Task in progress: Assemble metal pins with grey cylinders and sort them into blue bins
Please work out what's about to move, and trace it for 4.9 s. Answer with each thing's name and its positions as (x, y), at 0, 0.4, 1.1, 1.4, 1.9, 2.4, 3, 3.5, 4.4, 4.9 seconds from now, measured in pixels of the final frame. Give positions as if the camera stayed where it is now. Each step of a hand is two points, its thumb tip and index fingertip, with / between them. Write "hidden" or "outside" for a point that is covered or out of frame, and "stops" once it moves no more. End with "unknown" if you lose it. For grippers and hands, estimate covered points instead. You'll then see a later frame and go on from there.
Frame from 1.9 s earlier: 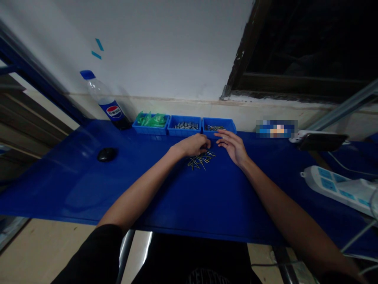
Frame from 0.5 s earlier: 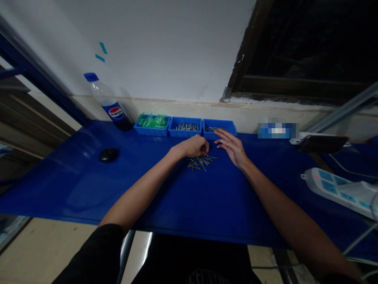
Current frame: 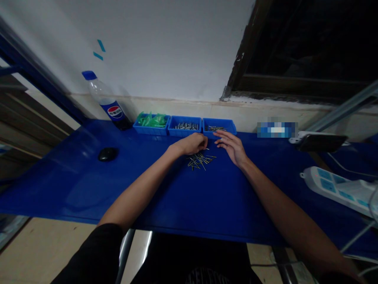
thin metal pin: (207, 149) (212, 143) hidden hidden hidden hidden hidden hidden hidden hidden
left hand: (203, 148)/(205, 150) (211, 145)/(209, 141) (190, 152)/(193, 147) (187, 153)/(193, 150) (193, 149)/(201, 147) (207, 140)/(206, 138) (208, 143)/(206, 141) (195, 148)/(197, 144) (192, 151)/(198, 150) (192, 150)/(199, 151)
right hand: (221, 140)/(217, 132) (216, 143)/(213, 140) (220, 141)/(216, 130) (220, 142)/(217, 133) (221, 141)/(216, 135) (213, 147)/(211, 141) (214, 146)/(213, 140) (219, 142)/(219, 128) (220, 141)/(217, 132) (220, 141)/(217, 132)

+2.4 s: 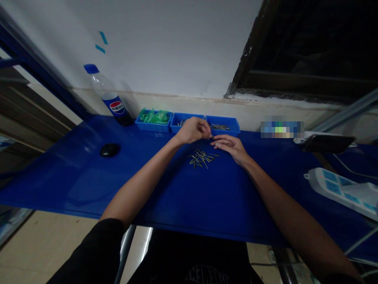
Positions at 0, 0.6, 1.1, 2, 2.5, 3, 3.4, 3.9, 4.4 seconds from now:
left hand: (210, 137)/(209, 135) (211, 140)/(209, 138) (198, 145)/(199, 141) (195, 148)/(200, 148) (195, 147)/(201, 149) (206, 141)/(211, 140) (212, 140)/(208, 142) (191, 154)/(197, 149) (189, 151)/(197, 150)
right hand: (216, 145)/(214, 138) (217, 144)/(216, 137) (222, 139)/(222, 125) (224, 139)/(221, 129) (224, 138)/(221, 130) (220, 140)/(217, 134) (219, 144)/(218, 138) (221, 140)/(221, 127) (222, 140)/(220, 130)

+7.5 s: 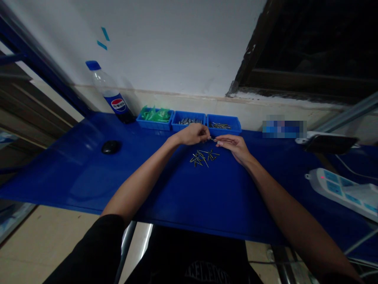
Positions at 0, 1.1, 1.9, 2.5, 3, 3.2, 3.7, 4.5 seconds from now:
left hand: (209, 138)/(209, 140) (203, 142)/(205, 144) (211, 147)/(210, 145) (207, 151)/(214, 150) (211, 139)/(214, 130) (214, 141)/(214, 132) (212, 140)/(210, 135) (206, 149)/(208, 151)
right hand: (218, 144)/(217, 138) (222, 139)/(220, 129) (223, 138)/(221, 129) (223, 138)/(221, 129) (220, 140)/(216, 135) (219, 141)/(216, 137) (220, 140)/(220, 137) (225, 136)/(224, 130)

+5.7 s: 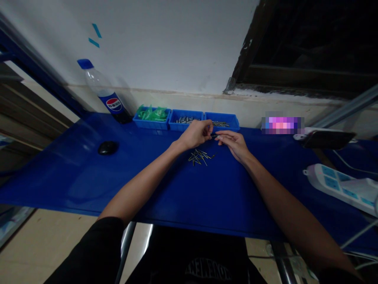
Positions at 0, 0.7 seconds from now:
left hand: (209, 137)/(211, 134) (193, 149)/(199, 149)
right hand: (218, 138)/(216, 134) (227, 133)/(223, 126)

